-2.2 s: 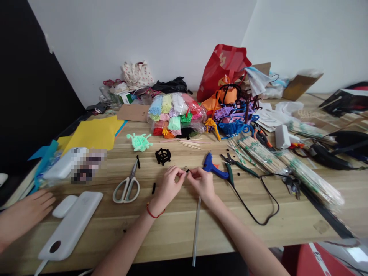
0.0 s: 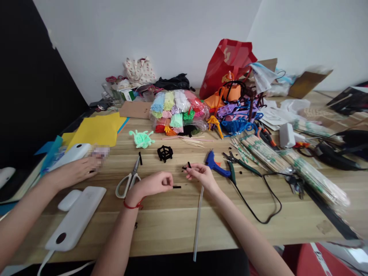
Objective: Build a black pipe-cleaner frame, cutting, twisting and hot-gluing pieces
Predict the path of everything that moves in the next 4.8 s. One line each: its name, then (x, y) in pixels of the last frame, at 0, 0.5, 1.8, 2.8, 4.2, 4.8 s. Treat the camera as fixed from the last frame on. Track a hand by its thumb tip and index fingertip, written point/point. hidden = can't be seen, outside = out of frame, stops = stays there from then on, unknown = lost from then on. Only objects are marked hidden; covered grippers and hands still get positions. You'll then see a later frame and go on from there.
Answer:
short black pipe-cleaner piece: (189, 165) (184, 170) (186, 169) (186, 170) (186, 169) (185, 175)
short black pipe-cleaner piece: (177, 187) (183, 176) (184, 176) (183, 175) (185, 175) (186, 181)
left hand: (170, 182)/(169, 183) (181, 179)/(184, 177) (185, 171)/(186, 168) (183, 169)/(184, 169) (181, 171)/(188, 169) (183, 171)/(183, 178)
right hand: (188, 170)/(187, 168) (185, 174)/(182, 176) (187, 173)/(183, 174) (187, 173)/(183, 174) (188, 171)/(185, 173) (186, 176)/(184, 180)

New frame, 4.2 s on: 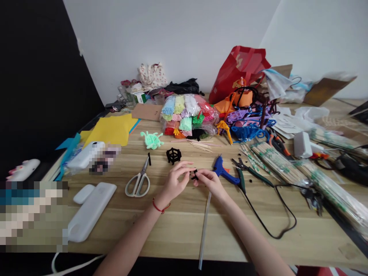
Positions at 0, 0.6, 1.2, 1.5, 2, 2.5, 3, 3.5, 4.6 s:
short black pipe-cleaner piece: (195, 172) (193, 177) (195, 180) (194, 179) (195, 176) (198, 176) (198, 179) (201, 183) (196, 183)
left hand: (189, 173)/(197, 171) (192, 173)/(192, 180) (193, 174)/(192, 182) (193, 173)/(192, 181) (192, 173)/(189, 178) (191, 172)/(194, 170) (191, 177)/(197, 176) (194, 177)/(195, 180) (193, 179)/(195, 183)
right hand: (197, 174)/(193, 176) (195, 179)/(192, 182) (194, 178)/(192, 182) (195, 177)/(193, 181) (196, 176)/(195, 179) (198, 174)/(196, 179) (197, 177)/(195, 178) (197, 181)/(197, 183) (195, 179)/(193, 183)

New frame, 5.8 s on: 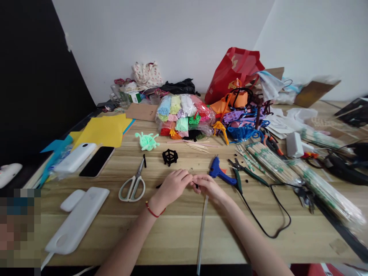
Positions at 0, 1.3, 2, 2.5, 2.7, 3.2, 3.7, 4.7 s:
short black pipe-cleaner piece: (196, 186) (193, 186) (191, 182) (196, 188) (195, 187) (196, 201) (195, 174) (190, 180)
left hand: (190, 182)/(189, 184) (190, 181)/(188, 188) (190, 177)/(188, 182) (192, 178)/(190, 181) (192, 178)/(190, 181) (193, 196)/(190, 187) (194, 181)/(192, 181) (192, 180)/(188, 178)
right hand: (193, 181)/(190, 185) (191, 182)/(189, 185) (191, 181)/(189, 183) (193, 183)/(190, 186) (193, 182)/(190, 186) (192, 199)/(189, 201) (196, 175)/(194, 165) (193, 180)/(186, 176)

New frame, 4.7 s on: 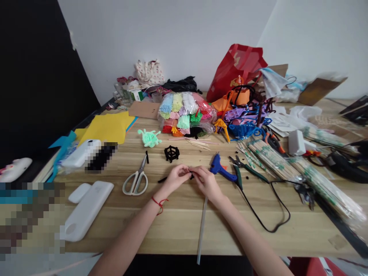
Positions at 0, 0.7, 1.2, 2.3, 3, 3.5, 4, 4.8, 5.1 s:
short black pipe-cleaner piece: (191, 176) (192, 174) (193, 171) (196, 164) (192, 169) (192, 169) (192, 169) (191, 174) (191, 175)
short black pipe-cleaner piece: (162, 180) (162, 180) (162, 180) (166, 177) (191, 173) (189, 172) (192, 175) (193, 180) (193, 182)
left hand: (193, 175)/(190, 173) (192, 174)/(190, 172) (190, 172)/(190, 174) (167, 180)/(165, 179) (189, 169)/(188, 168) (190, 169)/(188, 169) (192, 173)/(192, 170) (190, 170)/(191, 176) (190, 170)/(192, 178)
right hand: (194, 175)/(188, 171) (194, 176)/(190, 173) (196, 174)/(193, 172) (199, 169)/(197, 163) (195, 172)/(193, 170) (196, 171)/(193, 169) (195, 172)/(194, 171) (193, 175)/(191, 177) (193, 177)/(192, 178)

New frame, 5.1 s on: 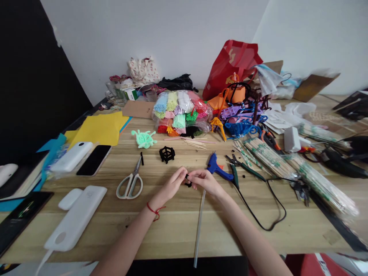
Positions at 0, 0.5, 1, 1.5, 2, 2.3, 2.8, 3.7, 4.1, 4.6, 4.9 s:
short black pipe-cleaner piece: (187, 176) (188, 176) (189, 176) (198, 187) (189, 177) (189, 172) hidden hidden (190, 173) stops
left hand: (186, 172)/(188, 179) (188, 174)/(187, 181) (183, 174)/(184, 179) (189, 185)/(191, 186) (188, 174)/(184, 179) (182, 170)/(182, 174) (188, 173)/(186, 178) (188, 173)/(186, 176) (188, 172)/(188, 175) (187, 171)/(188, 177) (182, 170)/(186, 173)
right hand: (189, 178)/(187, 179) (187, 179)/(187, 179) (190, 177)/(191, 179) (193, 185)/(196, 187) (189, 180)/(189, 183) (189, 173)/(190, 176) (187, 176)/(188, 178) (187, 175)/(189, 178) (190, 176)/(190, 176) (191, 178)/(187, 181) (190, 173)/(192, 175)

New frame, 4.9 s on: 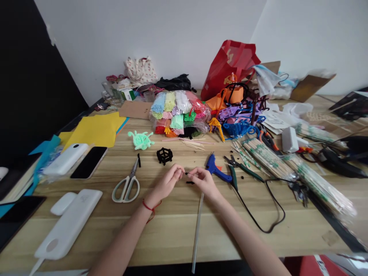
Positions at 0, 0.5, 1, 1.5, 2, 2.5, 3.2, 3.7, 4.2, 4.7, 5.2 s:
short black pipe-cleaner piece: (187, 173) (192, 185) (191, 185) (189, 182) (185, 175) (186, 173) (186, 174) (187, 171) (190, 171) (186, 170) (186, 172)
left hand: (180, 172)/(184, 175) (185, 180)/(186, 184) (185, 180)/(186, 184) (184, 177)/(185, 183) (182, 173)/(183, 178) (187, 178)/(185, 176) (185, 177)/(184, 176) (183, 174)/(184, 172) (186, 176)/(187, 177) (182, 173)/(181, 173) (181, 172)/(181, 173)
right hand: (188, 176)/(190, 177) (187, 181)/(187, 183) (186, 180)/(187, 184) (187, 183)/(186, 186) (187, 178)/(185, 178) (190, 178)/(185, 169) (189, 178)/(183, 174) (193, 175)/(188, 174) (194, 173)/(191, 173) (190, 173)/(189, 171) (189, 175)/(190, 176)

